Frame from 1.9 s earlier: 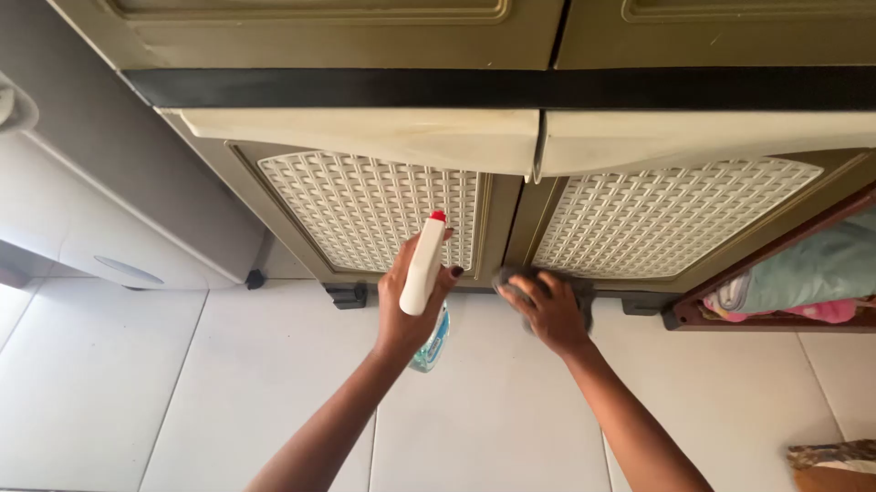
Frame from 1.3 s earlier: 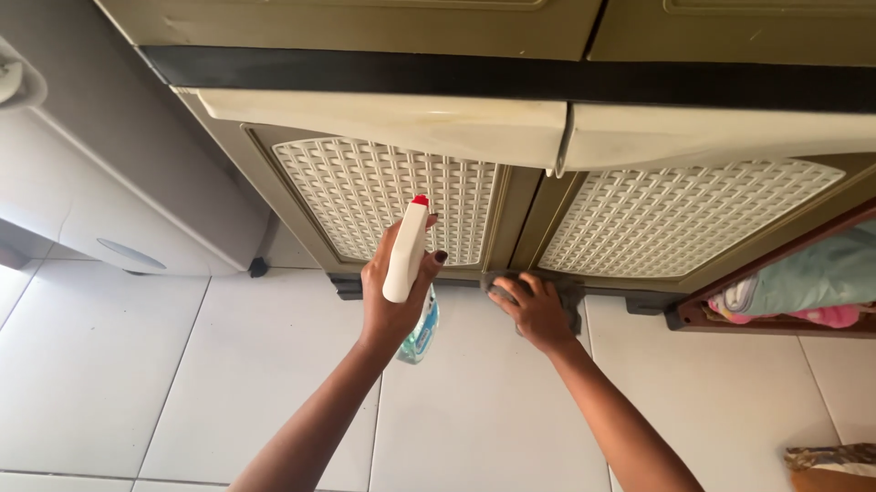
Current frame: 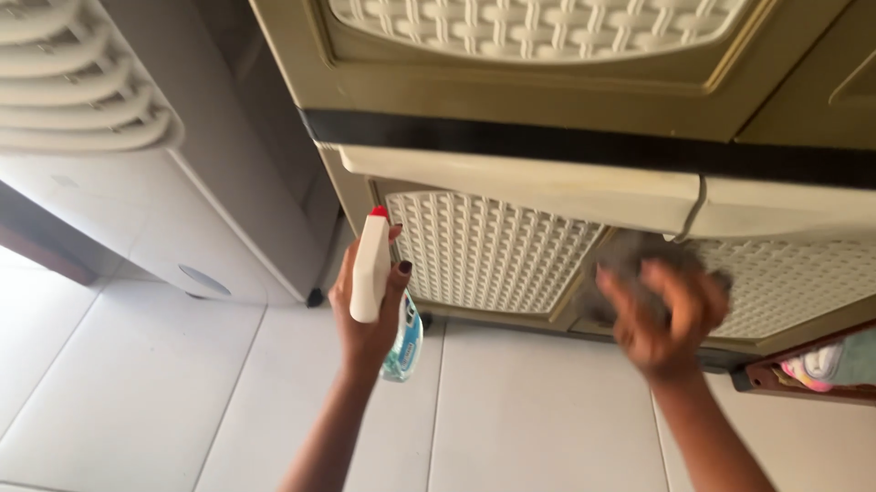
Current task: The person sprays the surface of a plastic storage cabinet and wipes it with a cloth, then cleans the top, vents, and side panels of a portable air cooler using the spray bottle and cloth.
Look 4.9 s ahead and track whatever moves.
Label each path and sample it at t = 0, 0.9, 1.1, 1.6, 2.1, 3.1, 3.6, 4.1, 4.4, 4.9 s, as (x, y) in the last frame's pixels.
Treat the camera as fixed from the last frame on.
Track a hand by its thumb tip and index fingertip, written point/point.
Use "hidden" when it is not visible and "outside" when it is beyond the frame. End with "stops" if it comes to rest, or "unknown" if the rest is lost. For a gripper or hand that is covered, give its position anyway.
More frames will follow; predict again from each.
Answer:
spray bottle with white head and red nozzle: (381, 290) (339, 302) (367, 309) (361, 300) (269, 298) (293, 302) (323, 307) (299, 314) (310, 306) (386, 311)
dark grey cloth: (641, 276) (523, 219) (730, 259) (460, 187) (456, 223) (421, 296) (585, 330) (455, 251) (473, 282) (529, 260)
left hand: (405, 264)/(384, 227) (349, 275)/(330, 240) (384, 280)/(365, 244) (376, 269)/(355, 229) (281, 268)/(254, 234) (315, 270)/(290, 242) (347, 280)/(327, 249) (318, 285)/(295, 253) (329, 277)/(304, 246) (417, 288)/(398, 257)
right hand: (609, 287)/(599, 284) (498, 217)/(473, 183) (728, 219)/(705, 195) (438, 203)/(406, 176) (415, 228)/(378, 209) (365, 309)/(355, 296) (546, 344)/(532, 336) (411, 258)/(401, 248) (438, 288)/(405, 283) (499, 260)/(475, 256)

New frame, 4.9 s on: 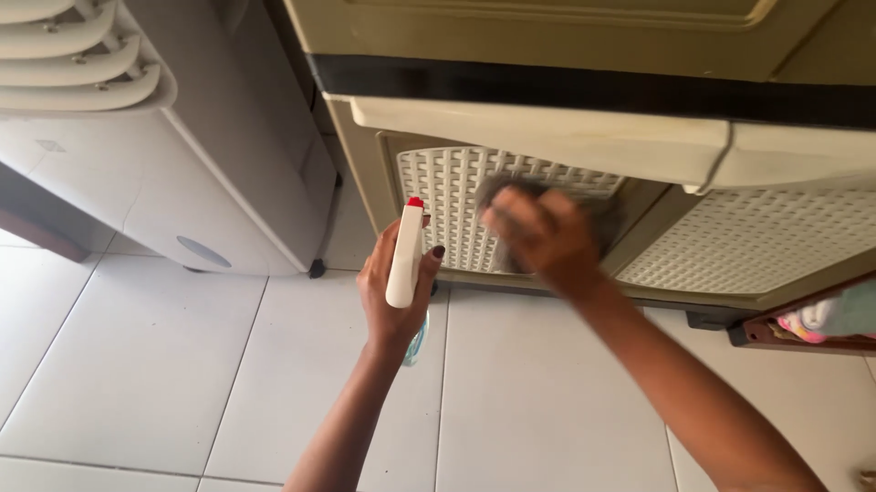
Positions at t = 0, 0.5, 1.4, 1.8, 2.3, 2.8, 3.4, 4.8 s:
spray bottle with white head and red nozzle: (407, 273) (455, 279) (517, 280) (569, 286) (605, 299) (611, 300) (615, 297) (592, 292)
dark grey cloth: (545, 219) (621, 229) (639, 296) (716, 230) (778, 226) outside (819, 287) (720, 249)
left hand: (437, 249)/(416, 219) (487, 255)/(473, 222) (545, 263)/(536, 225) (600, 277)/(595, 238) (635, 303)/(636, 255) (639, 305)/(641, 258) (636, 301)/(642, 255) (625, 296)/(619, 248)
right hand: (513, 221)/(491, 217) (582, 237)/(568, 228) (608, 308)/(587, 296) (714, 229)/(701, 216) (745, 226)/(728, 212) outside (828, 296)/outside (709, 245)/(710, 233)

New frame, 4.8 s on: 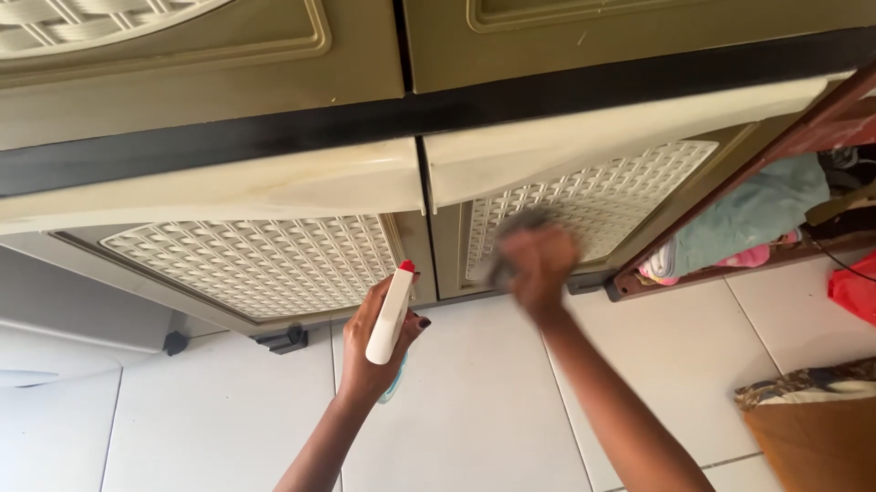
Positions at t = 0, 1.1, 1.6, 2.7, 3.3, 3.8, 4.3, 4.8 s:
spray bottle with white head and red nozzle: (390, 328) outside outside outside outside outside outside outside
dark grey cloth: (520, 243) outside outside outside outside outside outside hidden
white portable air cooler: (152, 332) (152, 332) (152, 332) outside hidden hidden hidden hidden
left hand: (427, 322)/(408, 275) outside outside outside unknown
right hand: (512, 241)/(507, 230) outside outside outside outside outside outside unknown

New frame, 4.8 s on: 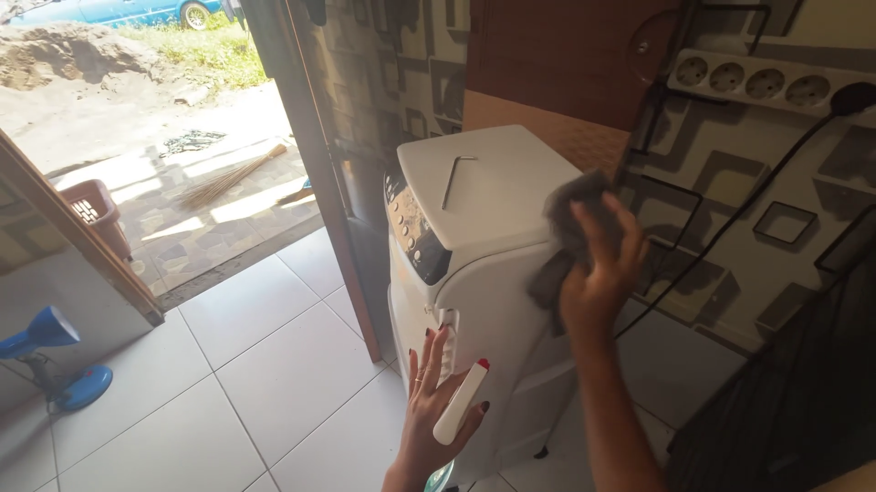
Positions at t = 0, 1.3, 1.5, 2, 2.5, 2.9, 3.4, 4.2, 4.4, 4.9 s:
spray bottle with white head and red nozzle: (453, 417) (462, 449) (453, 459) (449, 466) (450, 469) (456, 461) (489, 456) (376, 448) (392, 454) (424, 480)
dark grey cloth: (572, 239) (557, 330) (523, 412) (504, 399) (524, 322) (569, 270) (530, 421) (504, 401) (509, 403) (580, 348)
left hand: (480, 407)/(478, 376) (487, 421)/(471, 397) (478, 432)/(465, 399) (472, 438)/(451, 403) (472, 439)/(453, 407) (477, 436)/(459, 403) (509, 436)/(492, 395) (403, 429)/(391, 386) (417, 436)/(400, 398) (452, 473)/(439, 438)
right hand: (562, 238)/(554, 212) (551, 343)/(563, 311) (540, 419)/(527, 387) (493, 416)/(473, 402) (508, 331)/(509, 320) (576, 301)/(582, 270) (534, 435)/(537, 404) (496, 407)/(491, 398) (507, 415)/(500, 406) (578, 359)/(590, 338)

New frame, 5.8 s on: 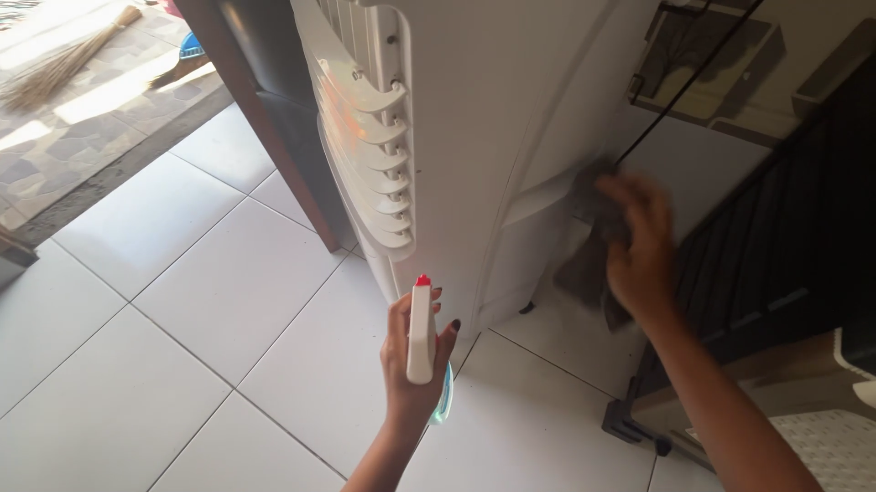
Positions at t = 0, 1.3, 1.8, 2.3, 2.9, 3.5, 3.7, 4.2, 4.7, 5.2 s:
spray bottle with white head and red nozzle: (424, 347) (390, 347) (364, 353) (391, 353) (429, 346) (383, 346) (389, 350) (375, 350) (415, 346) (480, 354)
dark grey cloth: (594, 239) (472, 198) (476, 220) (483, 308) (484, 317) (471, 314) (482, 322) (471, 339) (499, 251) (551, 303)
left hand: (455, 324)/(423, 289) (417, 332)/(397, 306) (387, 333)/(368, 307) (412, 343)/(397, 312) (447, 340)/(427, 311) (408, 331)/(393, 315) (406, 348)/(399, 323) (397, 332)/(388, 303) (435, 331)/(419, 301) (502, 345)/(496, 315)
right hand: (618, 240)/(600, 185) (476, 241)/(477, 203) (472, 266)/(476, 237) (458, 336)/(447, 326) (480, 325)/(473, 314) (436, 332)/(429, 327) (464, 341)/(449, 338) (449, 363)/(435, 353) (485, 266)/(490, 256) (559, 313)/(569, 284)

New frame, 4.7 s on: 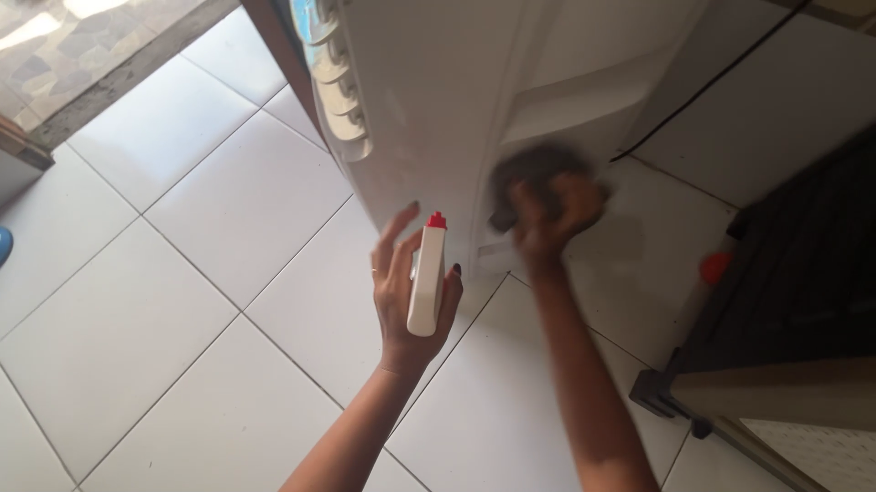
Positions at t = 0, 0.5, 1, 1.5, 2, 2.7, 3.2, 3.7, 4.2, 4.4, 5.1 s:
spray bottle with white head and red nozzle: (427, 287) (503, 300) (424, 282) (440, 281) (461, 286) (469, 293) (468, 299) (457, 295) (456, 297) (450, 302) (485, 320)
dark grey cloth: (537, 180) (592, 246) (520, 240) (522, 199) (542, 123) (582, 139) (527, 276) (531, 218) (559, 164) (520, 226) (546, 260)
left hand: (452, 271)/(435, 234) (531, 291)/(527, 256) (451, 266)/(436, 234) (466, 275)/(453, 241) (487, 278)/(474, 247) (496, 289)/(487, 252) (492, 291)/(478, 251) (485, 289)/(468, 254) (484, 291)/(465, 254) (479, 294)/(459, 260) (506, 330)/(496, 286)
right hand: (517, 198)/(524, 186) (600, 258)/(619, 224) (522, 260)/(513, 232) (495, 209)/(490, 194) (545, 170)/(550, 131) (569, 168)/(575, 124) (527, 287)/(537, 258) (509, 238)/(531, 210) (546, 215)/(547, 174) (505, 250)/(501, 227) (539, 278)/(551, 248)

